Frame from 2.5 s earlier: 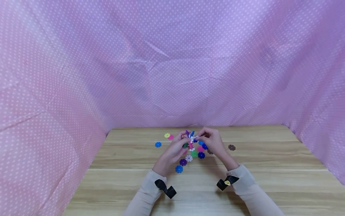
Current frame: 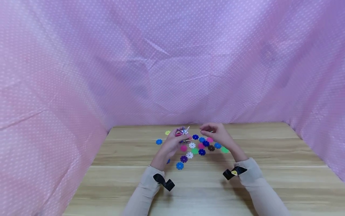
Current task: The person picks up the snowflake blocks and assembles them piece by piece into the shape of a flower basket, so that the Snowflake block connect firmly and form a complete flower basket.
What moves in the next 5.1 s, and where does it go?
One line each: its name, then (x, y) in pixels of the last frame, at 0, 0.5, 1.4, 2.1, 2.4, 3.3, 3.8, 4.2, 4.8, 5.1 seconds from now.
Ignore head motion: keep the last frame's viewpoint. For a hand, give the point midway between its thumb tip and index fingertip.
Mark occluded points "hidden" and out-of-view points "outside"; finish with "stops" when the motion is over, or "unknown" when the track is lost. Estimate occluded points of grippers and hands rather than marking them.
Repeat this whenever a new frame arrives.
dark blue snowflake block: (202, 152) (202, 152) (201, 139) (196, 134) (194, 134) (193, 133) (192, 134) (191, 131) (188, 133) (189, 133)
right hand: (200, 132) (200, 152) (200, 140) (194, 133) (193, 133) (192, 134) (192, 135) (191, 133) (189, 136) (189, 136)

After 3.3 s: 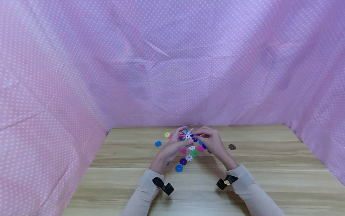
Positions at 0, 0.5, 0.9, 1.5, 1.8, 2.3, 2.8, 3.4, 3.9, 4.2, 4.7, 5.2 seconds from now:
multicolored snowflake block assembly: (187, 137) (186, 137) (184, 132) (184, 132) (184, 132) (184, 135) (181, 135) (180, 135) (182, 138) (181, 140) (178, 140) (180, 137)
white snowflake block: (191, 131) (191, 132) (190, 129) (190, 130) (190, 130) (189, 131) (186, 131) (182, 130) (183, 132) (183, 135) (179, 134) (180, 131)
dark blue snowflake block: (193, 136) (191, 137) (190, 133) (188, 135) (188, 135) (190, 135) (188, 135) (185, 133) (186, 135) (186, 139) (182, 138) (183, 134)
pink snowflake block: hidden hidden hidden (194, 187) (194, 187) (194, 187) (194, 187) (194, 187) (194, 189) (194, 188) (194, 179) (188, 139)
left hand: (188, 133) (188, 133) (183, 129) (183, 129) (183, 129) (184, 133) (181, 132) (178, 130) (181, 134) (180, 137) (177, 135) (178, 133)
right hand: (192, 136) (192, 137) (191, 135) (189, 138) (189, 138) (191, 136) (191, 143) (191, 182) (192, 190) (192, 190) (192, 180) (189, 138)

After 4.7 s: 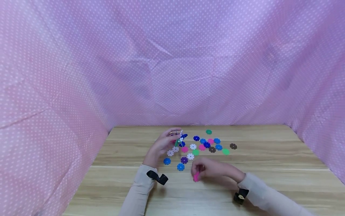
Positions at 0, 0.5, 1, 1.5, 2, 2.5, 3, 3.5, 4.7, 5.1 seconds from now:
white snowflake block: (181, 133) (182, 129) (185, 130) (186, 131) (187, 131) (188, 128) (184, 130) (186, 134) hidden hidden
dark blue snowflake block: (184, 136) (185, 132) (188, 133) (190, 132) (191, 133) (189, 133) (185, 135) (186, 139) (188, 141) (188, 141)
pink snowflake block: (196, 176) (191, 137) (190, 135) (191, 136) (191, 137) (188, 138) (184, 139) (183, 142) (185, 144) (185, 144)
brown snowflake block: (212, 149) (212, 149) (212, 149) (212, 149) (212, 149) (212, 149) (212, 149) (212, 149) (199, 135) (194, 136)
left hand: (179, 134) (180, 131) (183, 132) (185, 132) (186, 133) (183, 129) (181, 130) (182, 133) (185, 134) (185, 134)
right hand: (194, 178) (190, 137) (190, 136) (190, 138) (191, 138) (187, 138) (189, 139) (208, 144) (200, 135) (194, 136)

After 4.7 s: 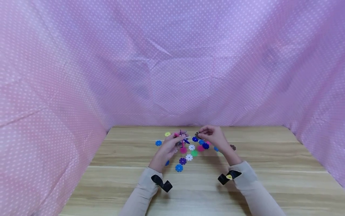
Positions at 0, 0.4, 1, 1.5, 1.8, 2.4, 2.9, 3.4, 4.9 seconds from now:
brown snowflake block: (198, 135) (193, 137) (193, 136) (192, 136) (190, 136) (188, 137) (187, 138) (187, 139) (189, 143)
dark blue snowflake block: (205, 146) (205, 146) (205, 146) (205, 146) (205, 146) (205, 146) (205, 146) (205, 146) (192, 136)
right hand: (198, 135) (193, 136) (193, 135) (192, 136) (191, 136) (197, 135) (206, 145) (204, 148) (192, 134)

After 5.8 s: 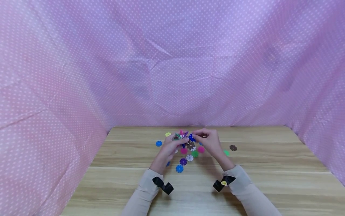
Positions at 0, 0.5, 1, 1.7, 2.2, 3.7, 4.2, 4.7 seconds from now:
brown snowflake block: (190, 145) (185, 143) (181, 144) (181, 144) (182, 145) hidden hidden hidden
dark blue snowflake block: (192, 137) (190, 137) (186, 139) (187, 141) (188, 142) (190, 144) stops
pink snowflake block: (201, 149) (201, 149) (201, 149) (201, 149) (201, 149) (195, 136) stops
right hand: (192, 136) (190, 137) (194, 140) (199, 150) (200, 152) (194, 135) stops

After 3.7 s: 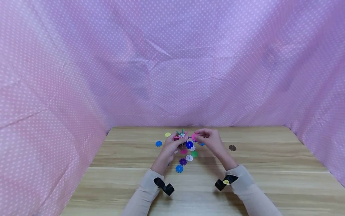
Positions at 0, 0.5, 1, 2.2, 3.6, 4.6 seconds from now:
dark blue snowflake block: (190, 145) (190, 145) (190, 145) (181, 143) (175, 146) (177, 146)
pink snowflake block: (195, 137) (194, 137) (194, 138) (188, 139) (182, 146) (184, 145)
light green snowflake block: (194, 154) (194, 154) (194, 154) (194, 154) (196, 153) (191, 139)
left hand: (185, 136) (186, 137) (186, 137) (179, 131) (179, 136) (180, 135)
right hand: (194, 136) (193, 137) (193, 137) (188, 141) (195, 155) (191, 139)

